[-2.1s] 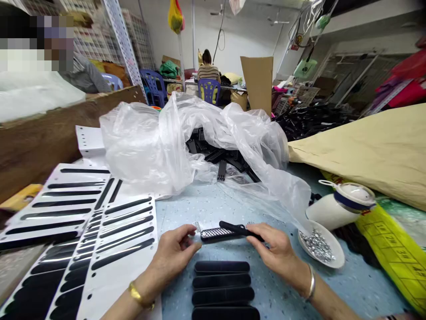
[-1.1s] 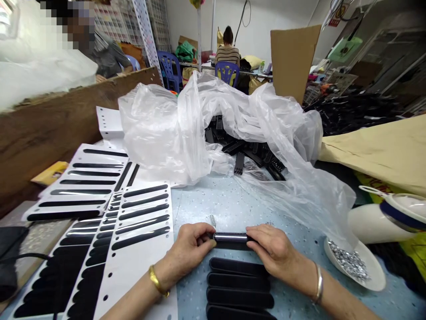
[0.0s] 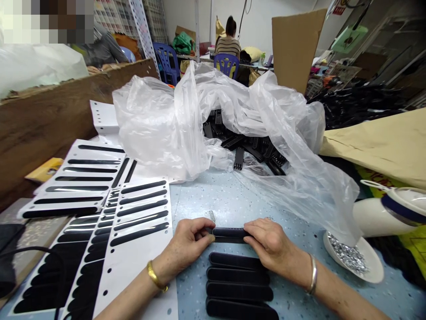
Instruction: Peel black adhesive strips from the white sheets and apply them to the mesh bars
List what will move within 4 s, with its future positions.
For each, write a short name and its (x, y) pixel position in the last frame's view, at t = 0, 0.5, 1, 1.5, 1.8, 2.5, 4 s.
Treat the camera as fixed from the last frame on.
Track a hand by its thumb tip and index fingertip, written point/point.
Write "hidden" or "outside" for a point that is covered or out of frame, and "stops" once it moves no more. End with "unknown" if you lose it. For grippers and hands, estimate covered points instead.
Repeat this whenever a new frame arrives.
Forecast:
black mesh bar: (230, 236) (230, 235) (231, 234) (234, 234) (237, 233) (237, 245) (229, 238)
black adhesive strip: (230, 233) (230, 232) (231, 231) (234, 231) (238, 229) hidden hidden
black mesh bar: (236, 261) (236, 261) (236, 261) (236, 261) (236, 261) (236, 261) (227, 249)
black mesh bar: (238, 276) (238, 276) (238, 276) (238, 276) (238, 276) (238, 276) (227, 260)
left hand: (212, 236)/(219, 231) (213, 235)/(222, 232) (214, 234)/(221, 232) (214, 233)/(221, 231) (216, 233)/(220, 222) (235, 234)/(225, 241) (216, 223)/(209, 220)
right hand: (249, 236)/(241, 235) (247, 235)/(243, 236) (247, 234)/(241, 232) (254, 227)/(247, 224) (265, 221)/(261, 223) (239, 229)/(248, 236) (239, 232)/(248, 244)

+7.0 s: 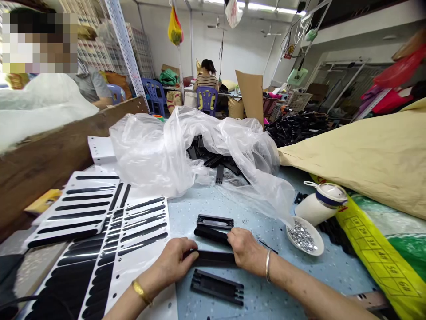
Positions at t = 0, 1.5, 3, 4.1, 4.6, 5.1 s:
left hand: (197, 253)/(199, 256) (203, 252)/(204, 233) (196, 297)/(199, 282) (208, 267)/(206, 228) outside outside
right hand: (234, 244)/(230, 246) (238, 250)/(242, 251) (243, 291)/(241, 283) (246, 251)/(242, 251) outside outside

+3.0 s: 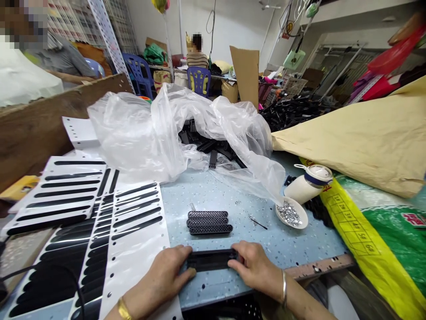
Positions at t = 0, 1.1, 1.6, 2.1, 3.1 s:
left hand: (190, 270)/(193, 258) (201, 244)/(199, 209) outside outside/(206, 309) (183, 251)/(184, 243)
right hand: (234, 262)/(232, 256) (237, 228)/(233, 229) outside/(236, 307) outside (235, 250)/(231, 235)

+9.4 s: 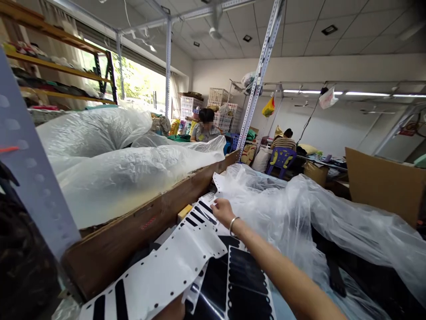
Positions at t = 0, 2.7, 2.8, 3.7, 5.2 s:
half-used white strip sheet: (166, 265) (162, 253) (166, 248) (173, 238) (218, 239)
nearly empty white strip sheet: hidden (243, 212) (243, 212) hidden (192, 234)
large translucent plastic bag: (310, 218) (325, 218) (325, 218) (318, 225) (318, 225)
left hand: (181, 291)/(187, 271) (195, 277)/(201, 264) (195, 267)/(201, 260) (199, 253)/(204, 245) (178, 250)/(177, 247)
right hand: (209, 205)/(210, 206) (257, 203)/(258, 199) unknown

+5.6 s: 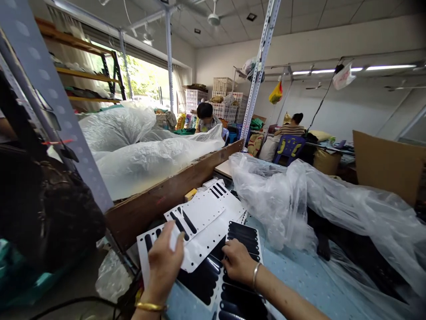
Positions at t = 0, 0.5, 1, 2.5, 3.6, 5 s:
white sheet full of black strips: (241, 276) (240, 279) hidden outside outside outside
nearly empty white strip sheet: (194, 215) (188, 213) (192, 219) (219, 238) stops
left hand: (183, 234)/(179, 220) (209, 221)/(212, 215) (218, 225)/(219, 219) outside outside outside
right hand: (224, 261)/(223, 259) outside/(230, 317) unknown

